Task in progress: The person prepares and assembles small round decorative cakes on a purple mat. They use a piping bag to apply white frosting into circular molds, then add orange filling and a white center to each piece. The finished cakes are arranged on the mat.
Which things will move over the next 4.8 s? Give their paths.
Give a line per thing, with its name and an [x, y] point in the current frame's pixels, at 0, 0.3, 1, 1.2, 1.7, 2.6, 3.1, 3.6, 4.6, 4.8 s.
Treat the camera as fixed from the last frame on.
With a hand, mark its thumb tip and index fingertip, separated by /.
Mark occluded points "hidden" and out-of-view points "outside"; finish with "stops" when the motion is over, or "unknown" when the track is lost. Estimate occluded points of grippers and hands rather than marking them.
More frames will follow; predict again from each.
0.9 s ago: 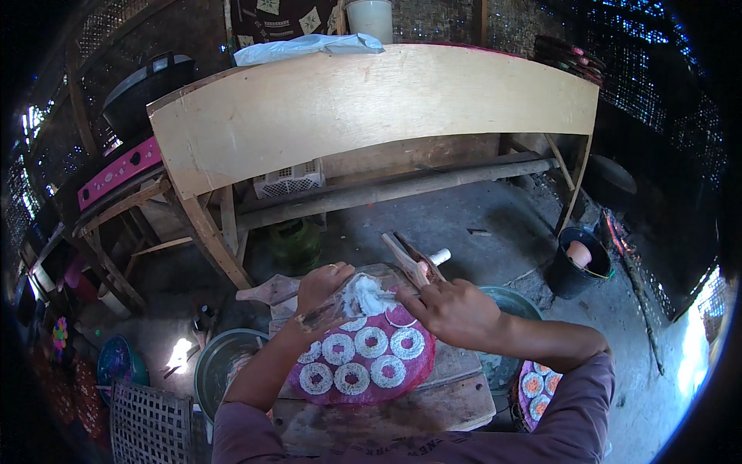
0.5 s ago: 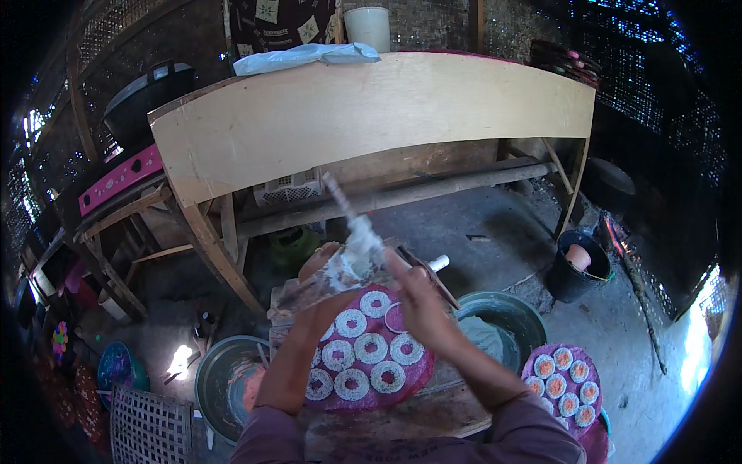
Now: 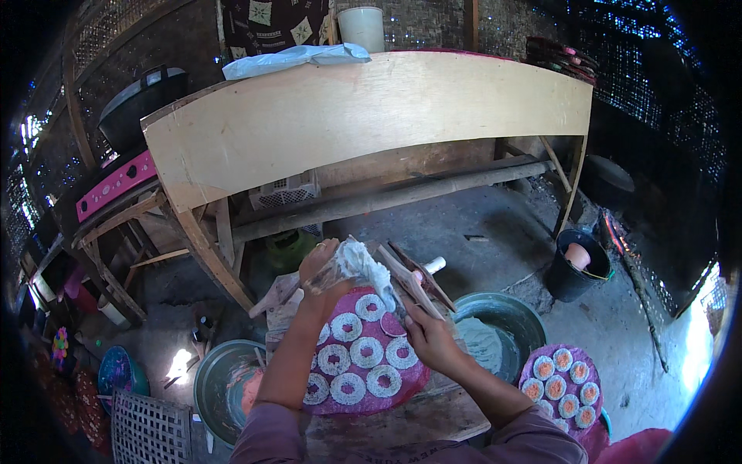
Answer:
wooden-handled press barrel with green nozzle for white dough: [340, 267] [337, 265] [402, 351] [335, 329] [377, 389] [400, 292] [399, 295] [406, 310] [345, 452] [342, 446]
wooden-handled white plunger: [276, 295] [276, 295] [333, 269] [434, 318] [376, 350] [401, 263] [396, 277] [401, 293] [340, 438] [335, 426]
dough spatula: [380, 282] [478, 269] hidden hidden hidden [475, 364] [475, 364] [475, 364] hidden hidden
left hand: [351, 263]/[344, 253] [348, 267]/[331, 254] [337, 285]/[341, 282] [348, 328]/[347, 312] [391, 410]/[399, 386] [330, 231]/[354, 226] [337, 254]/[350, 256] [344, 271]/[359, 272] [250, 425]/[268, 425] [259, 418]/[274, 417]
right hand: [407, 319]/[400, 298] [487, 305]/[484, 296] [424, 316]/[376, 340] [449, 314]/[424, 311] [394, 396]/[384, 339] [434, 259]/[431, 310] [413, 277]/[429, 309] [424, 295]/[438, 324] [424, 301]/[438, 275] [414, 297]/[425, 279]

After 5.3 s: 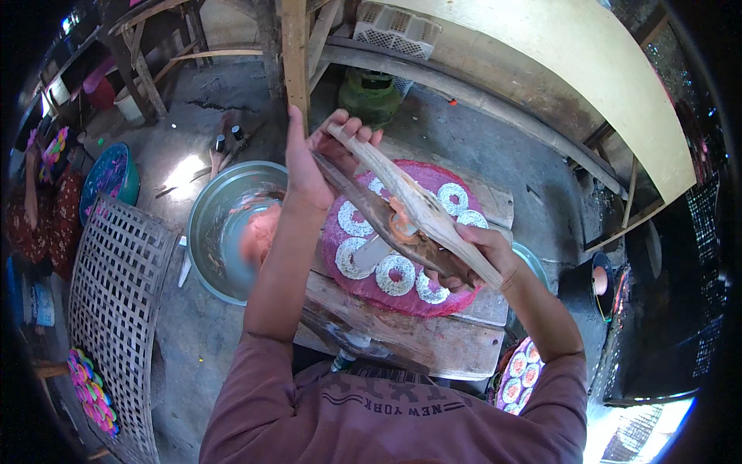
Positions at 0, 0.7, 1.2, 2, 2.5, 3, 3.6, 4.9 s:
wooden press with white tube for orange dough: [405, 216] [370, 229] [379, 181] [394, 158] [405, 167] [424, 183] [409, 209] [500, 201]
left hand: [289, 105]/[340, 114] [288, 153]/[306, 170] [289, 117]/[314, 126] [307, 86]/[329, 99] [326, 106]/[346, 117] [342, 101]/[364, 119] [337, 123]/[359, 143] [442, 106]/[455, 127]
right hand: [458, 220]/[422, 250] [409, 233]/[411, 277] [412, 184]/[418, 227] [424, 165]/[418, 197] [434, 169]/[440, 206] [456, 193]/[453, 234] [439, 223]/[438, 259] [526, 211]/[513, 250]

